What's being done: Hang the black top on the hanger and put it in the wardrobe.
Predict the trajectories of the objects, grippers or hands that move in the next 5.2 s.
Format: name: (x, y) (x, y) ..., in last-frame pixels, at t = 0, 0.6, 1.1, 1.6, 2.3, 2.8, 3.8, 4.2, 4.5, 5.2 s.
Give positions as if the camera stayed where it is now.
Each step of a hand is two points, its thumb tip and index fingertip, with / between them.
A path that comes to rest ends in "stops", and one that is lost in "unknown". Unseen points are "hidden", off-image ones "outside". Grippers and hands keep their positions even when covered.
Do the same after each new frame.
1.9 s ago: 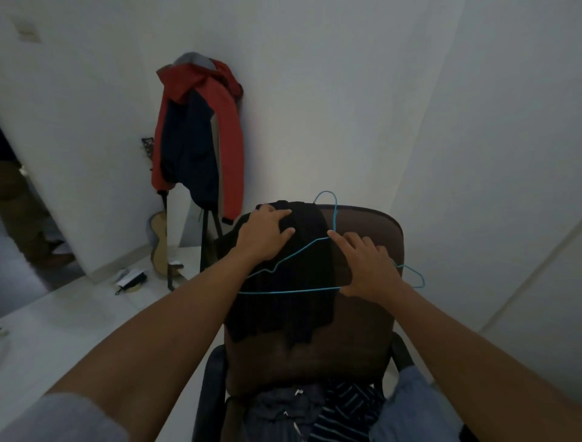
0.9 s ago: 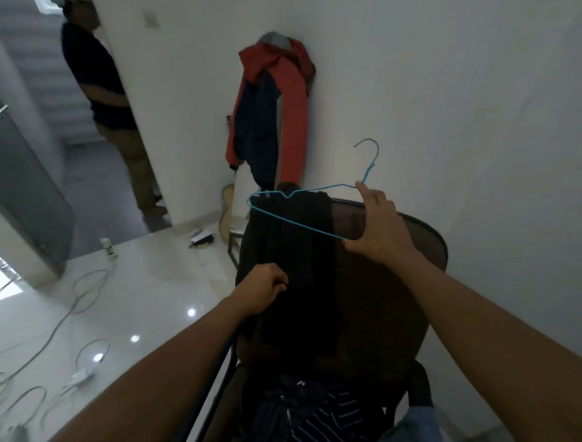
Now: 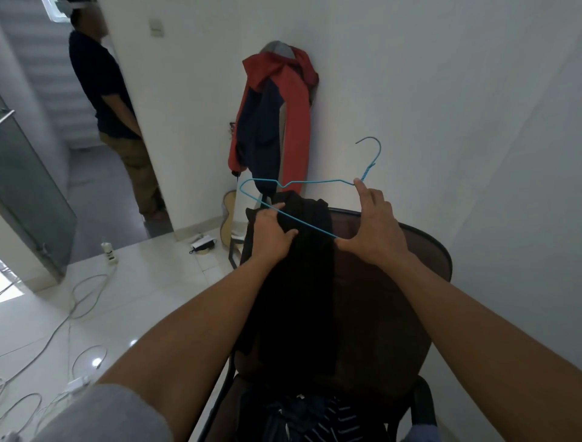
turquoise wire hanger: (353, 196) (348, 197) (307, 199) (280, 203) (314, 198) (372, 186) (399, 153) (499, 85) outside outside
black long-sleeved top: (291, 292) (287, 300) (287, 302) (279, 297) (279, 291) (306, 285) (319, 279) (351, 243) (374, 221) (447, 198)
left hand: (293, 229)/(282, 207) (295, 247)/(273, 227) (297, 242)/(299, 231) (286, 225)/(281, 212) (298, 215)/(291, 207) (329, 197)/(321, 194) (314, 156)/(331, 143) (353, 68)/(367, 52) (391, 15)/outside outside
right hand: (331, 241)/(356, 180) (326, 243)/(350, 181) (299, 230)/(318, 186) (271, 229)/(293, 192) (302, 218)/(325, 188) (357, 213)/(377, 175) (383, 170)/(409, 141) (460, 125)/(516, 68) (538, 139)/outside (532, 46)/outside

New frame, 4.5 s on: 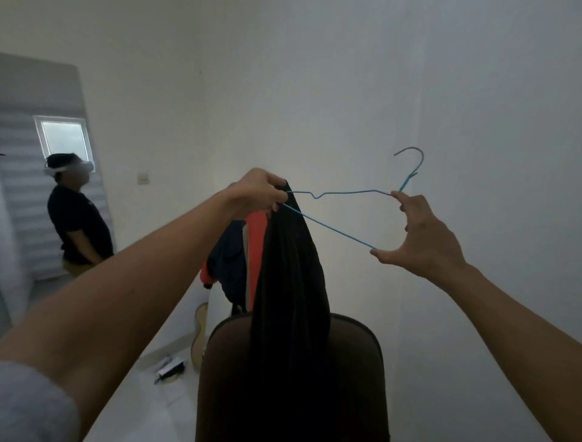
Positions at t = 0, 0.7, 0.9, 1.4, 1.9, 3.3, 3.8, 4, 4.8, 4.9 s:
turquoise wire hanger: (389, 208) (347, 164) (345, 154) (310, 137) (257, 143) (303, 172) (314, 164) (323, 168) (308, 165) (307, 165)
black long-sleeved top: (289, 319) (303, 301) (295, 294) (259, 284) (259, 286) (309, 311) (315, 307) (324, 308) (311, 314) (310, 313)
left hand: (278, 201)/(283, 187) (334, 181)/(342, 154) (320, 212)/(341, 146) (297, 183)/(301, 120) (253, 195)/(250, 132) (267, 182)/(257, 182) (236, 208)/(237, 197) (219, 202)/(230, 198) (279, 193)/(272, 146) (277, 197)/(271, 152)
right hand: (371, 255)/(391, 193) (332, 222)/(345, 156) (329, 211)/(343, 145) (339, 229)/(359, 191) (361, 206)/(362, 202) (315, 174)/(313, 183) (323, 165)/(318, 170) (334, 173)/(334, 181) (319, 164)/(316, 172) (318, 164)/(314, 172)

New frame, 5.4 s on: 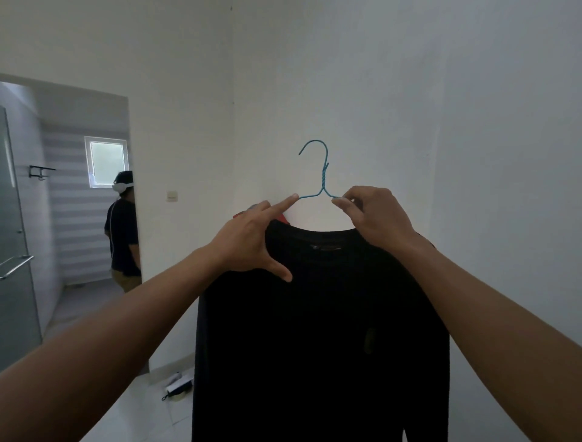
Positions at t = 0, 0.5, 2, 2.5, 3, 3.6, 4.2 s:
turquoise wire hanger: (323, 194) (306, 196) hidden hidden hidden hidden hidden
black long-sleeved top: (320, 339) (301, 349) hidden hidden hidden hidden hidden
left hand: (294, 277)/(295, 193) (269, 278)/(276, 191) unknown
right hand: (335, 197)/(343, 208) (381, 208)/(389, 246) unknown

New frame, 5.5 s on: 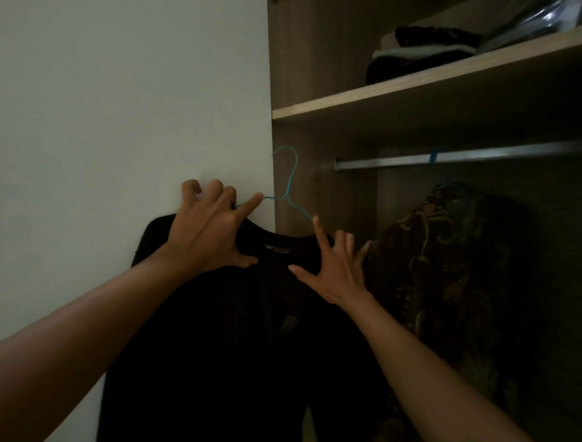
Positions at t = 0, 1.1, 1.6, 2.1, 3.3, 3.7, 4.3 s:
turquoise wire hanger: (286, 199) (371, 207) (347, 182) (343, 194) (344, 182) stops
black long-sleeved top: (250, 346) (349, 287) (334, 273) (335, 292) (323, 313) stops
brown patterned batik shirt on a hanger: (441, 301) (441, 301) (441, 301) (441, 301) (414, 301) (411, 300) (363, 278)
left hand: (254, 264)/(250, 194) (354, 242)/(335, 215) (333, 216)/(320, 185) (324, 238)/(319, 208) (422, 230)/(403, 188) (394, 251)/(410, 208) (342, 245)/(343, 211)
right hand: (292, 264)/(319, 216) (379, 249)/(395, 225) (352, 224)/(365, 198) (348, 245)/(360, 213) (429, 198)/(428, 197) (415, 196)/(430, 178) (352, 195)/(373, 176)

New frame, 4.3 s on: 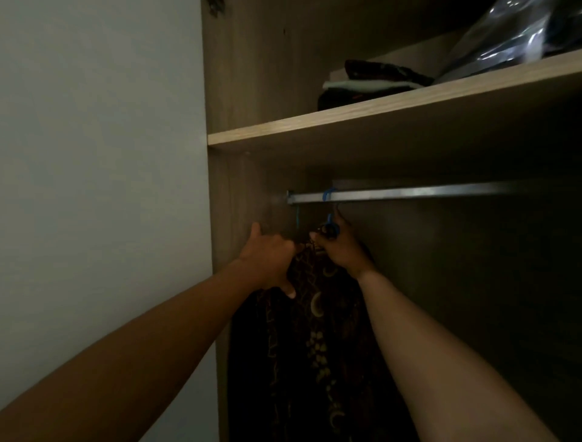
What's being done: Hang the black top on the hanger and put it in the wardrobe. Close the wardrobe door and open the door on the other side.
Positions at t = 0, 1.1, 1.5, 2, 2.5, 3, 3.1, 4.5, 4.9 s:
brown patterned batik shirt on a hanger: (323, 342) (340, 432) (340, 432) (340, 432) (340, 432) hidden hidden hidden hidden
white wardrobe door: (105, 251) (105, 251) (105, 251) (20, 348) (53, 438) (290, 413) (316, 380) (345, 400) (345, 400)
left hand: (296, 294)/(297, 252) (248, 317)/(238, 248) outside unknown
right hand: (307, 233)/(329, 211) (268, 259)/(280, 226) (44, 327)/(96, 236) unknown

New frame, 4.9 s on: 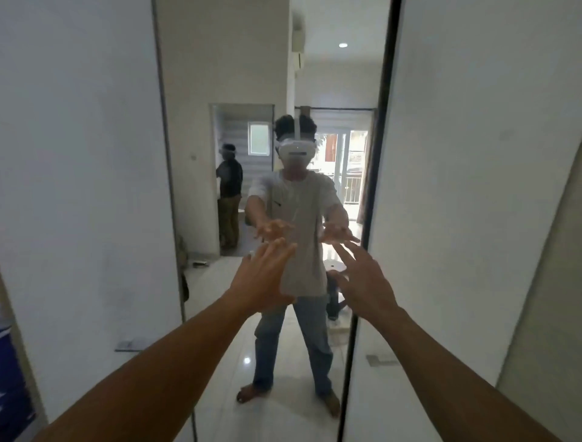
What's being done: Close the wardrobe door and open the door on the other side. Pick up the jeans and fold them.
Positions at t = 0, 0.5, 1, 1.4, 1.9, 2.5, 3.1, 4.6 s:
white wardrobe door: (464, 219) (464, 219) (473, 282) (506, 305) outside outside outside hidden
left hand: (299, 297)/(295, 242) (397, 366)/(373, 309) (398, 355)/(394, 314) (435, 397)/(417, 342) outside outside outside outside
right hand: (332, 267)/(336, 239) (404, 350)/(398, 324) (401, 363)/(406, 332) (430, 380)/(431, 348) outside outside outside outside

